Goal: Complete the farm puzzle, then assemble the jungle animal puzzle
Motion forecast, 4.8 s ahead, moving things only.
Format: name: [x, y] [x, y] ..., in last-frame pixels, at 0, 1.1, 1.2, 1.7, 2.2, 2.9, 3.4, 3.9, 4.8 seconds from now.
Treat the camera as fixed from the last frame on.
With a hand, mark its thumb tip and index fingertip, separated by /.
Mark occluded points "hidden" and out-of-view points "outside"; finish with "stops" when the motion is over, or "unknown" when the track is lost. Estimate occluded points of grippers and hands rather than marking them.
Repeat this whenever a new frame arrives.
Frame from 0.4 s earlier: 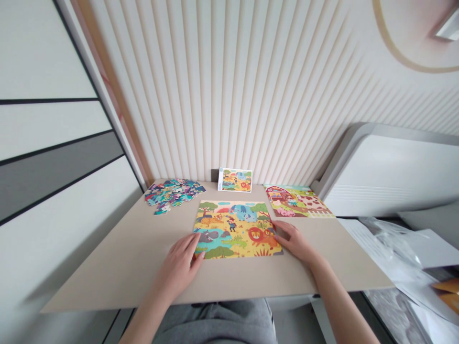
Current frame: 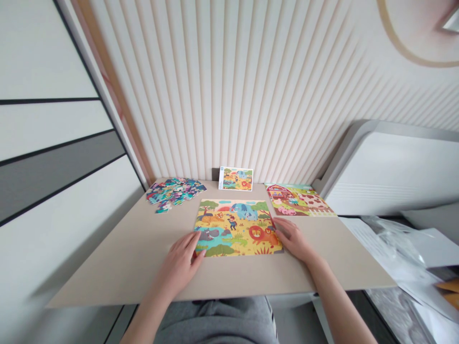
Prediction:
jungle animal puzzle: [237, 226] [235, 230] [236, 232] [235, 233] [230, 236] [236, 232] [240, 234] [260, 253] [301, 254]
left hand: [202, 250]/[203, 232] [199, 251]/[201, 241] [200, 249]/[202, 239] [228, 239]/[232, 220] [241, 230]/[246, 212] [239, 237]/[247, 218] unknown
right hand: [278, 232]/[272, 220] [270, 241]/[265, 227] [270, 240]/[265, 226] [248, 228]/[249, 213] [249, 228]/[250, 212] [255, 229]/[256, 212] [262, 246]/[262, 221] [286, 270]/[286, 240] [317, 257]/[318, 238]

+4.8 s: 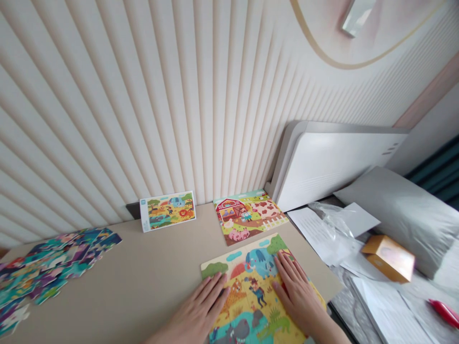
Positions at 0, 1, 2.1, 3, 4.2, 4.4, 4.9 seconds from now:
jungle animal puzzle: [258, 290] [276, 269] [280, 270] [278, 270] [283, 240] stops
left hand: outside/[232, 291] [254, 310]/[256, 267] [235, 263]/[237, 240] [235, 261]/[239, 245] [115, 314]/[130, 295] [115, 315]/[129, 296] [81, 303]/[93, 281]
right hand: [275, 285]/[274, 259] [291, 263]/[288, 242] [280, 263]/[281, 241] [273, 263]/[273, 242] [158, 296]/[162, 271] stops

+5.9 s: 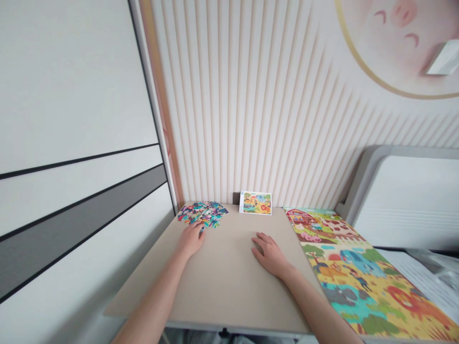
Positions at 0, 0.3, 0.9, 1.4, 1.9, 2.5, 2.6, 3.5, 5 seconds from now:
folded puzzle picture leaflet: [255, 203] [255, 203] [256, 205] [246, 213] [248, 206] [243, 217] [243, 219] [244, 222] [249, 216]
left hand: [202, 231]/[206, 225] [210, 230]/[215, 224] [236, 224]/[236, 210] [229, 213]/[227, 206] [231, 218]/[228, 207] [233, 218]/[223, 203] [232, 218]/[225, 206] [229, 213]/[231, 218] [230, 216]/[230, 218]
right hand: [255, 249]/[252, 240] [267, 221]/[268, 214] [268, 212]/[268, 213] [265, 216]/[262, 217] [263, 211]/[267, 218] [259, 218]/[258, 227] [261, 217]/[260, 229] [260, 215]/[260, 217] [262, 212]/[265, 208]

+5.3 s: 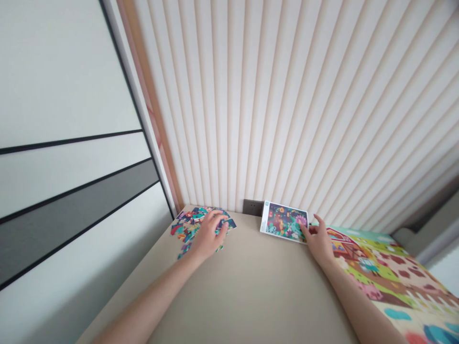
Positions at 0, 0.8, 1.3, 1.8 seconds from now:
folded puzzle picture leaflet: [285, 223] [285, 213] stops
pile of teal and purple puzzle pieces: [199, 226] [220, 241] [244, 267] [247, 276]
left hand: [224, 223]/[226, 218] [217, 237]/[217, 222] [241, 267]/[244, 247] [247, 238]/[247, 223]
right hand: [301, 223]/[314, 215] [299, 214]/[302, 217] [304, 219]/[315, 212] [260, 245]/[260, 230]

